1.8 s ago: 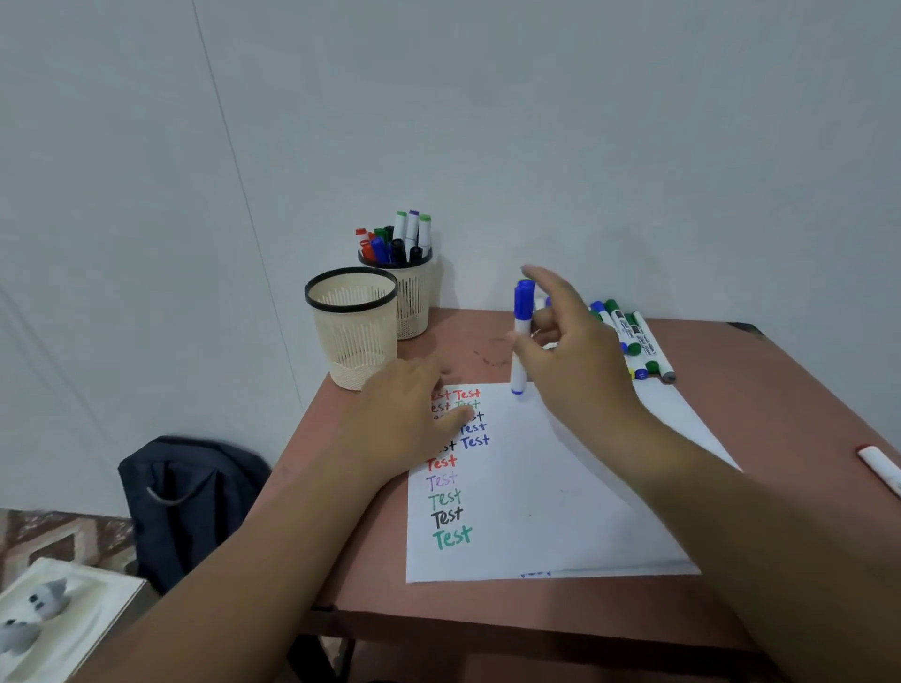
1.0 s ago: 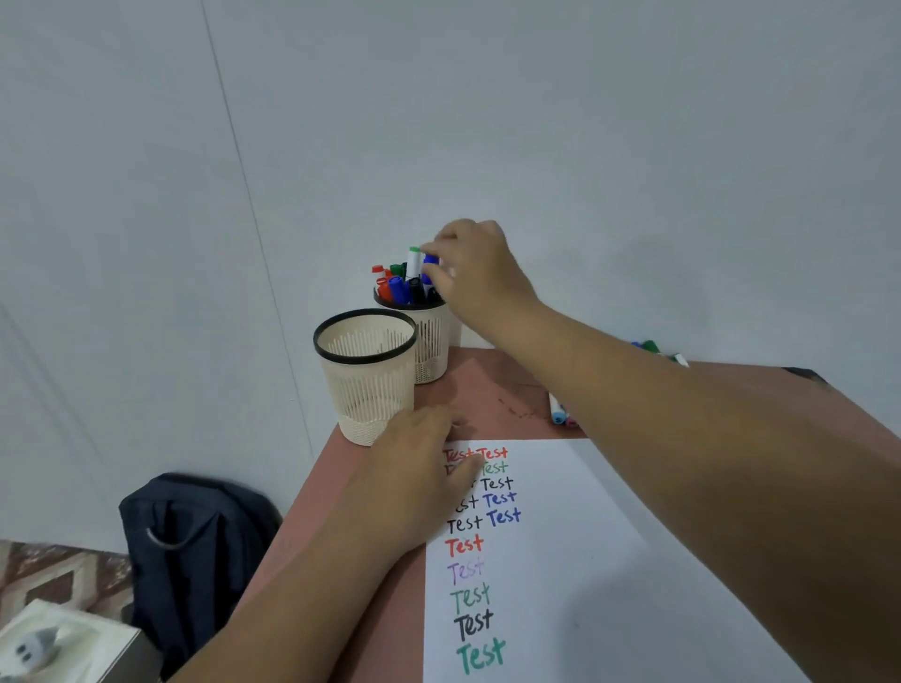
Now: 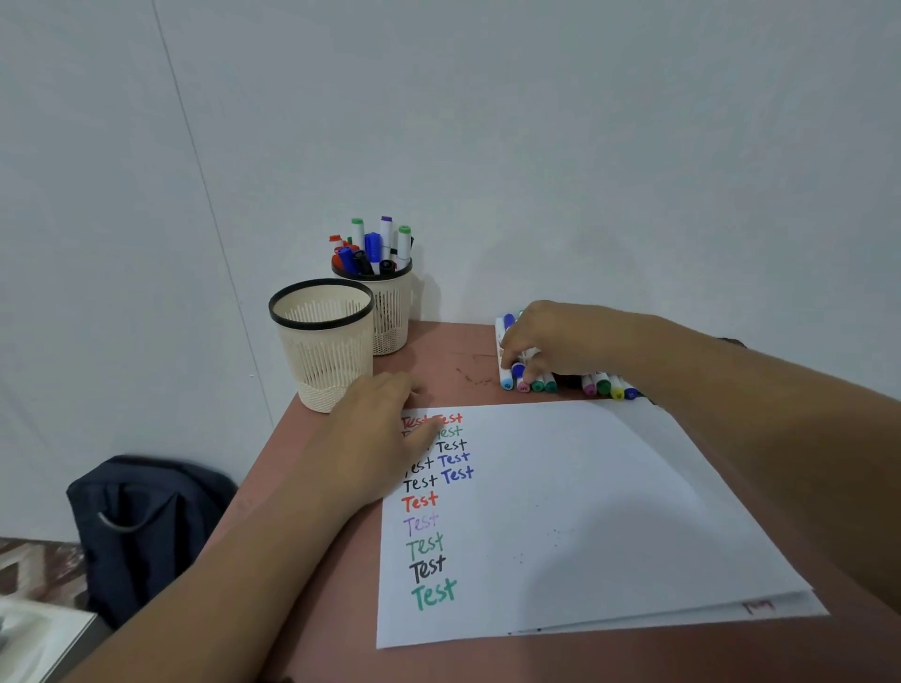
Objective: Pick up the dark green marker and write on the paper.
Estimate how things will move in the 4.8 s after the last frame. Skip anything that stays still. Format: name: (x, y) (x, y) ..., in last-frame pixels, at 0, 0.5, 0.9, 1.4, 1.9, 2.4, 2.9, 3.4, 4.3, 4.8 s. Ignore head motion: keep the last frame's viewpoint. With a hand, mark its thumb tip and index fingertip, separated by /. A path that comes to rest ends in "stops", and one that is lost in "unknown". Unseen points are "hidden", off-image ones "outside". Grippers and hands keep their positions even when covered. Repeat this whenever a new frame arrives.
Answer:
white marker with blue cap and colourful label: (517, 358) (497, 328) (451, 366) (473, 356) (497, 417) (497, 415) (499, 414) (495, 414) (507, 410) (504, 409)
left hand: (442, 415)/(424, 386) (437, 400)/(424, 376) (443, 397)/(441, 362) (422, 390)/(430, 381) (432, 409)/(423, 406) (429, 416)/(428, 409) (428, 417)/(426, 411) stops
right hand: (520, 381)/(501, 373) (503, 317)/(498, 313) (485, 355)/(474, 344) (479, 335)/(474, 339) (457, 445)/(475, 430) (456, 444)/(471, 432) (461, 442)/(475, 432) (454, 444)/(469, 429) (473, 435)/(482, 425) (470, 436)/(482, 426)

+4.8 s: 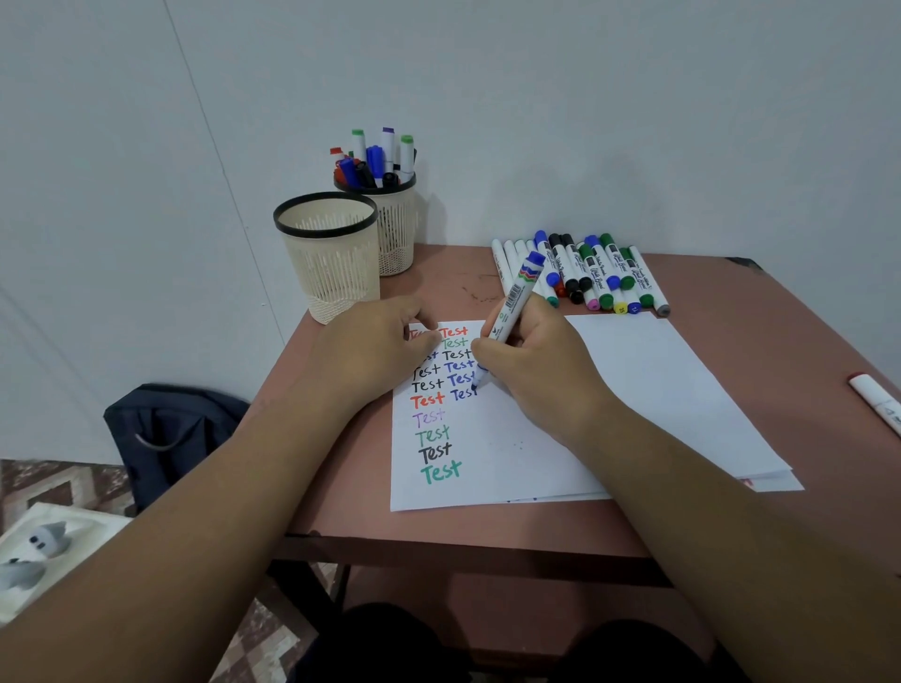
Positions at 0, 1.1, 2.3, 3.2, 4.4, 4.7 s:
white marker with blue cap and colourful label: (508, 315) (496, 315) (479, 312) (489, 171) (381, 178) (381, 178)
left hand: (437, 329)/(434, 328) (447, 339)/(461, 280) (456, 324)/(454, 294) (445, 325)/(427, 294) (452, 328)/(435, 305) (457, 337)/(447, 302)
right hand: (475, 341)/(487, 331) (470, 326)/(474, 306) (485, 322)/(483, 287) (487, 177)/(510, 106) (457, 232)/(434, 220) (503, 313)/(494, 297)

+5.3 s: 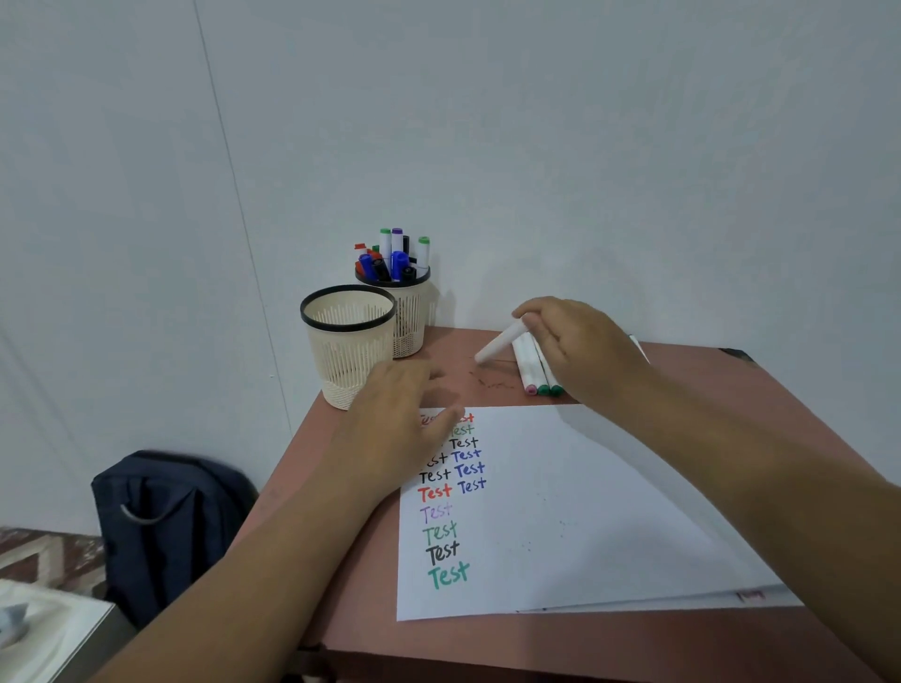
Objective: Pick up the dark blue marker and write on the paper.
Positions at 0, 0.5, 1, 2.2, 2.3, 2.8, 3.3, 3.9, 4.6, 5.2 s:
white marker with light blue ends: (514, 334) (482, 359) (545, 400) (536, 453) (531, 452) (536, 451) (546, 443) (548, 440) (555, 432) (533, 453)
left hand: (457, 408)/(442, 371) (452, 390)/(447, 392) (446, 387)/(445, 395) (435, 464)/(440, 462) (435, 463)/(441, 459) (435, 463)/(440, 462) (434, 464)/(439, 462) (437, 462)/(439, 446) (417, 459)/(434, 416) (432, 473)/(447, 406)
right hand: (531, 312)/(515, 320) (524, 316)/(499, 333) (503, 398)/(526, 391) (481, 460)/(491, 449) (475, 462)/(487, 451) (486, 463)/(496, 454) (495, 454)/(502, 448) (496, 452)/(506, 448) (503, 445)/(511, 438) (492, 464)/(490, 444)

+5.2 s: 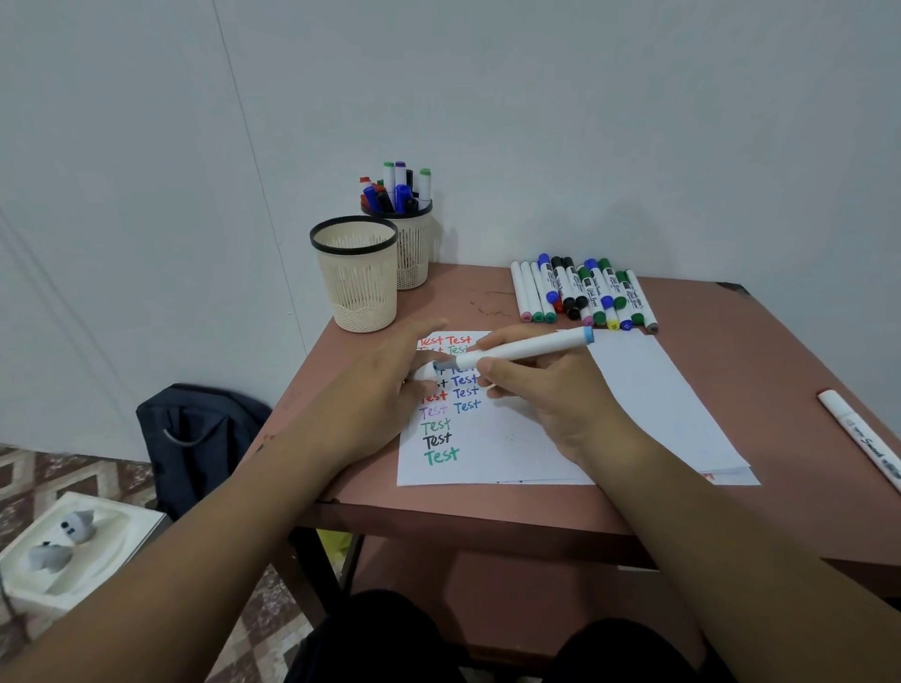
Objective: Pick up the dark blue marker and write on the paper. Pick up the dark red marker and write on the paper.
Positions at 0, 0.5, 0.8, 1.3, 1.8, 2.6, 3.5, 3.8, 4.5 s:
white marker with light blue ends: (512, 349) (502, 363) (494, 356) (478, 356) (483, 326) (425, 133) (422, 194) stops
white marker with pink ends: (520, 292) (520, 292) (520, 292) (520, 292) (520, 292) (520, 292) (516, 286) (516, 280) (477, 299)
left hand: (430, 379)/(444, 320) (436, 381)/(459, 318) (444, 384)/(460, 343) (446, 368)/(452, 350) (463, 380)/(448, 351) (439, 333)/(428, 324) (442, 338)/(435, 324) (442, 335)/(434, 322) (449, 328)/(436, 347)
right hand: (481, 366)/(478, 347) (459, 376)/(460, 359) (457, 368)/(457, 352) (469, 373)/(460, 335) (479, 334)/(479, 312) (424, 135)/(439, 60) (527, 319)/(520, 317) (517, 289)/(519, 302) (530, 262)/(507, 279)

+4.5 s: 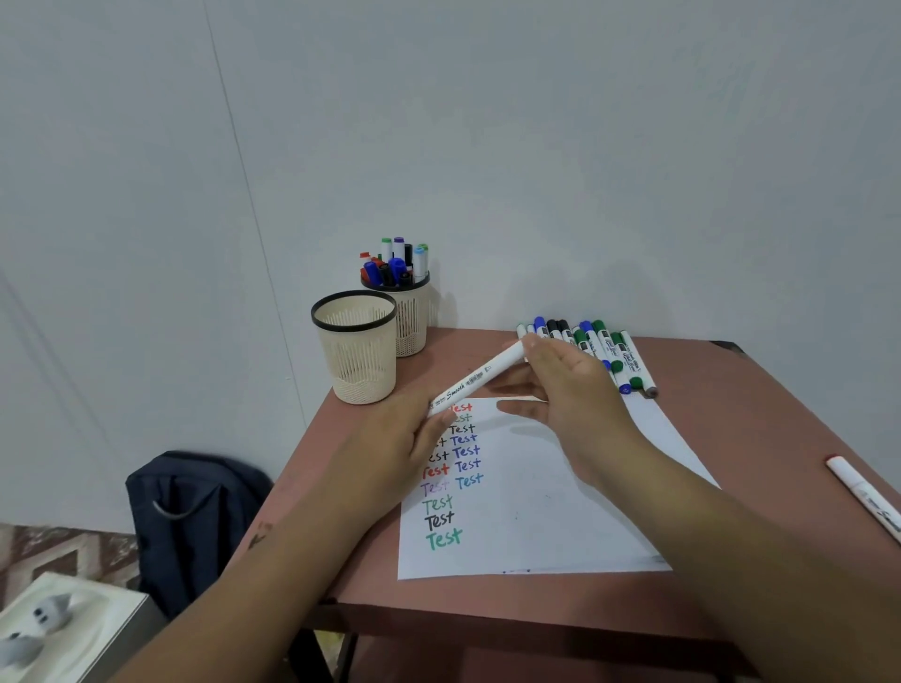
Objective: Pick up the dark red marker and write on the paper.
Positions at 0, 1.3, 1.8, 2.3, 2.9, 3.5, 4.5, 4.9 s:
white marker with pink ends: (476, 379) (521, 437) (517, 439) (524, 436) (534, 430) (537, 428) (544, 422) (546, 427)
left hand: (448, 405)/(436, 422) (442, 424)/(445, 421) (444, 425)/(444, 421) (444, 424)/(444, 419) (443, 425)/(443, 421) (443, 425)/(443, 422) (426, 417)/(427, 389) (439, 428)/(455, 415)
right hand: (527, 338)/(504, 354) (472, 463)/(492, 452) (472, 462)/(490, 452) (475, 459)/(493, 450) (483, 450)/(501, 444) (489, 446)/(504, 441) (494, 439)/(508, 438) (507, 429)/(515, 415)

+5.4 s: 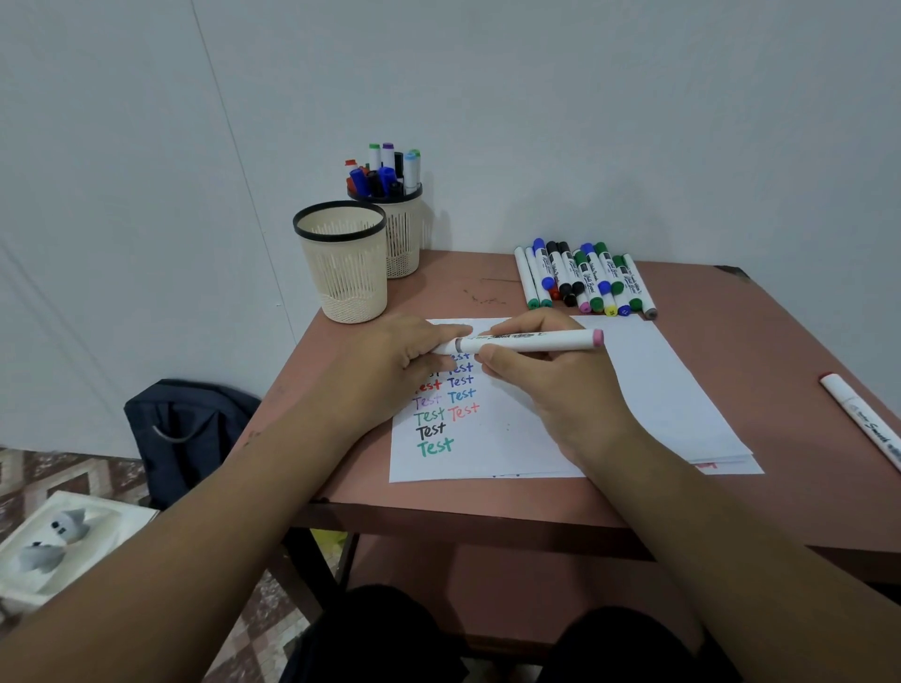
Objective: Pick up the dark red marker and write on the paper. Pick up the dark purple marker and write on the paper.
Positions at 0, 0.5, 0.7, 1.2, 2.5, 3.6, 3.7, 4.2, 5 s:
white marker with pink ends: (521, 342) (517, 324) (494, 307) (513, 319) (401, 97) (396, 158) stops
white marker with green ends: (525, 277) (525, 277) (525, 277) (525, 277) (525, 277) (525, 277) (525, 277) (521, 266) (483, 242)
left hand: (450, 355)/(470, 331) (450, 345)/(459, 337) (445, 334)/(437, 335) (437, 337)/(430, 318) (438, 333)/(429, 317) (439, 335)/(429, 315) (439, 334)/(430, 315) (439, 336)/(430, 317) (455, 325)/(437, 271)
right hand: (481, 352)/(494, 337) (476, 345)/(487, 339) (483, 347)/(508, 346) (502, 329)/(509, 299) (420, 111)/(433, 32) (441, 194)/(401, 135) (437, 196)/(399, 131) (521, 308)/(509, 299) (547, 199)/(529, 198)

